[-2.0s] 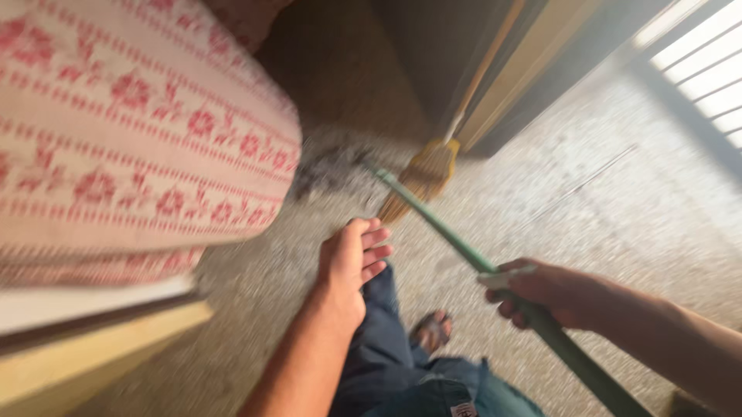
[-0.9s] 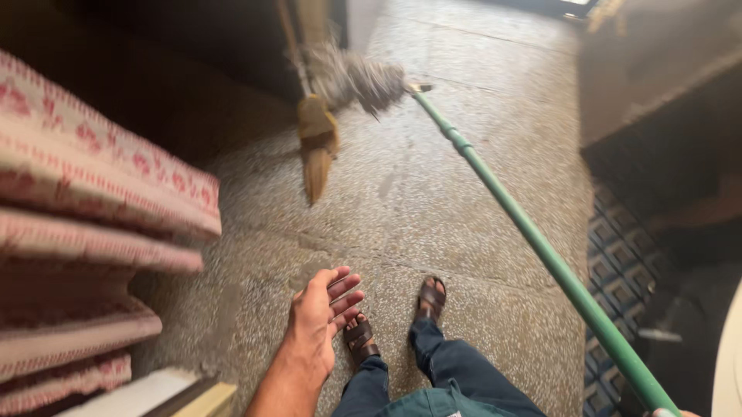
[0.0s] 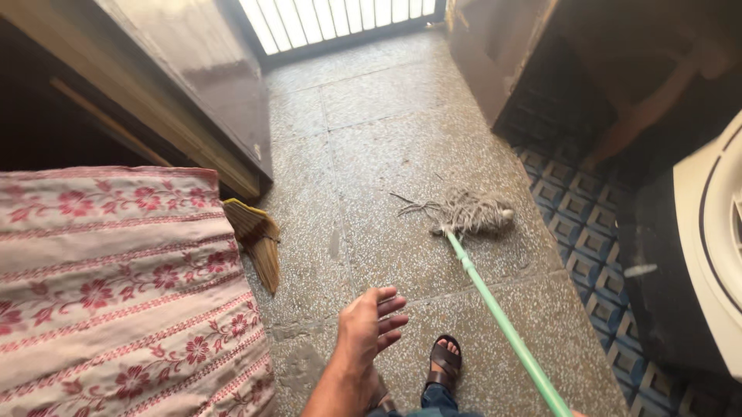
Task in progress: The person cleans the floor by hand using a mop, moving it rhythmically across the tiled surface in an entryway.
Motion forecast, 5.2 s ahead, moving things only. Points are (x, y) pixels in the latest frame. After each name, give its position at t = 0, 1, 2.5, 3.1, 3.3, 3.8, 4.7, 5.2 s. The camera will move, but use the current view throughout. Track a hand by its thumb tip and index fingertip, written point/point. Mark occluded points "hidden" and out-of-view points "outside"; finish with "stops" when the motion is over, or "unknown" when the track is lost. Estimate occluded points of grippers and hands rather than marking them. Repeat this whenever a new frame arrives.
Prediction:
string mop with green handle: (487, 297) (418, 227) (333, 185) (413, 152) (397, 144) (358, 141) (423, 99) (320, 88)
left hand: (379, 289)/(394, 289) (315, 182)/(334, 191) (256, 170)/(278, 175) (293, 140)/(313, 147) (297, 137)/(316, 146) (301, 114)/(317, 124) (308, 77)/(325, 89) (261, 53)/(279, 63)
right hand: (537, 401)/(543, 386) (477, 328)/(481, 319) (378, 248)/(386, 232) (454, 207)/(451, 197) (437, 194)/(437, 185) (418, 178)/(414, 169) (452, 132)/(453, 128) (356, 118)/(358, 114)

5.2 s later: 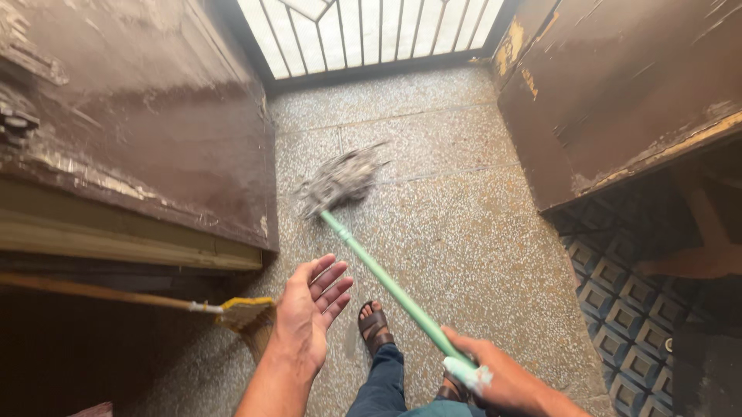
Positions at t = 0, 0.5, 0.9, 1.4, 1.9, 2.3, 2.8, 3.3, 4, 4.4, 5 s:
string mop with green handle: (383, 276) (438, 232) (487, 217) (370, 207) (432, 174) (486, 138) (417, 140) (473, 113) (406, 91) (341, 99) (413, 89)
left hand: (311, 263)/(332, 258) (295, 230)/(317, 229) (300, 209)/(322, 210) (302, 194)/(320, 195) (320, 187)/(336, 188) (346, 160)/(360, 162) (347, 158)/(357, 160) (354, 134)/(366, 138) (298, 92)/(314, 99) (256, 99)/(276, 105) (282, 83)/(300, 90)
right hand: (445, 365)/(438, 327) (492, 318)/(496, 296) (522, 288)/(527, 265) (431, 278)/(423, 248) (498, 231)/(489, 211) (538, 194)/(528, 174) (472, 181)/(460, 168) (527, 153)/(520, 140) (443, 127)/(438, 124) (387, 134)/(381, 122) (477, 122)/(469, 111)

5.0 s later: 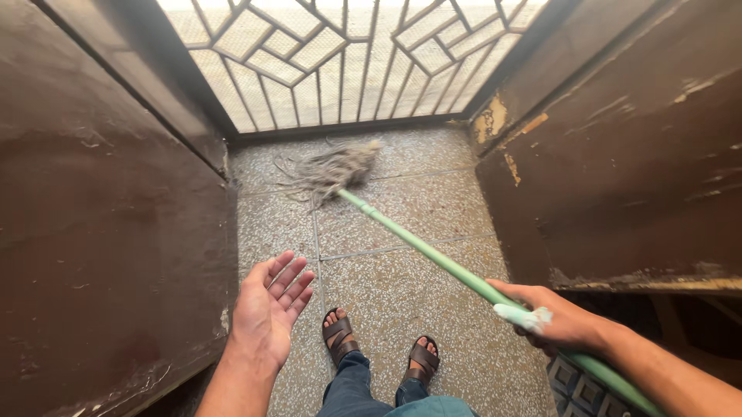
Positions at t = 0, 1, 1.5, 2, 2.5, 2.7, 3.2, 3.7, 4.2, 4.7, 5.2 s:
string mop with green handle: (420, 246) (373, 342) (476, 344) (503, 360) outside outside outside outside outside outside outside
left hand: (270, 262)/(290, 256) (284, 344)/(303, 326) outside/(359, 404) outside outside outside outside outside outside outside outside
right hand: (498, 315)/(482, 279) (470, 413)/(447, 372) outside/(539, 380) outside/(555, 410) outside outside outside outside outside outside outside

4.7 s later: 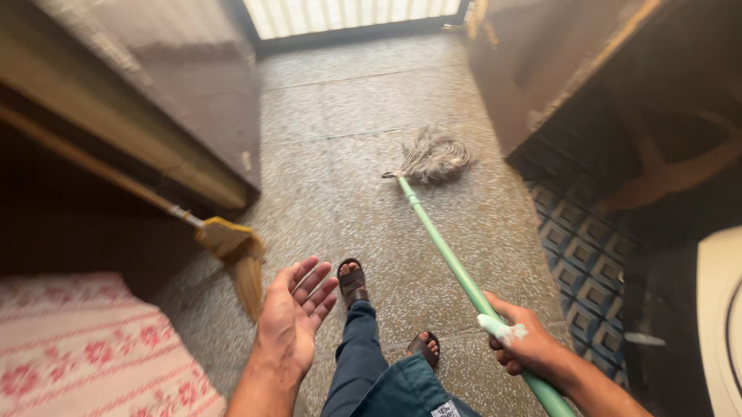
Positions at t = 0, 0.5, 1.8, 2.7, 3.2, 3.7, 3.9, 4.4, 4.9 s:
string mop with green handle: (444, 248) (359, 289) (315, 399) outside outside outside outside outside outside
left hand: (293, 267)/(314, 261) (254, 326)/(277, 312) outside outside outside outside outside outside outside/(301, 415)
right hand: (478, 319)/(478, 293) (436, 375)/(426, 337) outside outside outside outside outside outside outside

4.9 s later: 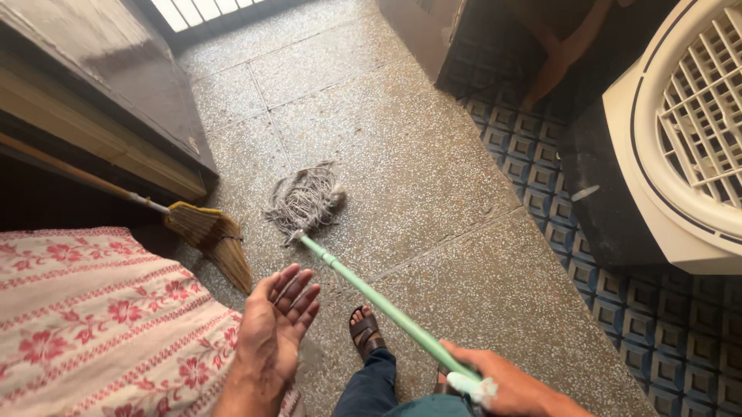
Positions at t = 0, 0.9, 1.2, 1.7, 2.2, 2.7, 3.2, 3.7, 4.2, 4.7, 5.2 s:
string mop with green handle: (369, 292) (456, 189) (373, 178) (388, 135) (422, 123) (389, 147) (446, 263) (407, 237) (315, 172) (409, 289) (383, 250)
left hand: (274, 278)/(297, 269) (244, 204)/(267, 201) (265, 172)/(285, 171) (283, 136)/(300, 137) (294, 127)/(310, 128) (290, 70)/(311, 79) (323, 45)/(342, 64) (333, 65)/(349, 86) (283, 75)/(303, 96) (284, 70)/(304, 90) (283, 52)/(301, 73)
right hand: (451, 378)/(436, 345) (503, 260)/(504, 239) (447, 245)/(438, 222) (469, 174)/(457, 161) (479, 173)/(472, 160) (443, 224)/(440, 213) (415, 350)/(434, 334) (350, 283)/(379, 288) (272, 248)/(306, 233) (339, 365)/(374, 362) (329, 290)/(335, 295)

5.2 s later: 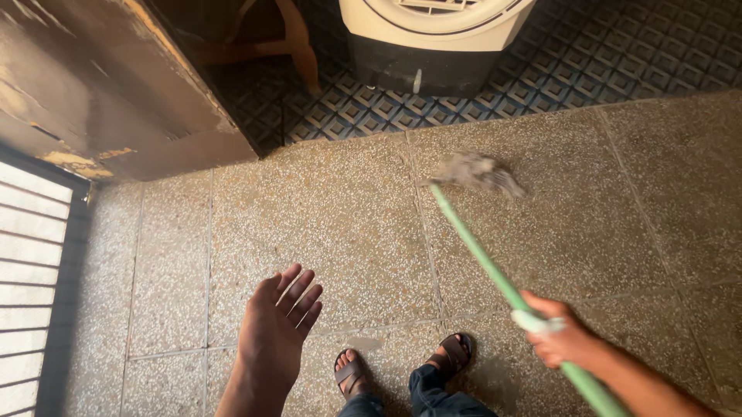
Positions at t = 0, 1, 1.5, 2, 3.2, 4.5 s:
string mop with green handle: (479, 253) (422, 253) (431, 270) (312, 302) (420, 296) (524, 346)
left hand: (274, 280)/(296, 270) (201, 315)/(229, 301) (212, 306)/(241, 293) (187, 317)/(217, 304) (217, 299)/(244, 288) (296, 402)/(317, 378)
right hand: (514, 316)/(511, 313) (460, 317)/(461, 285) (447, 320)/(453, 297) (346, 359)/(347, 317) (430, 337)/(434, 314) (553, 406)/(547, 373)

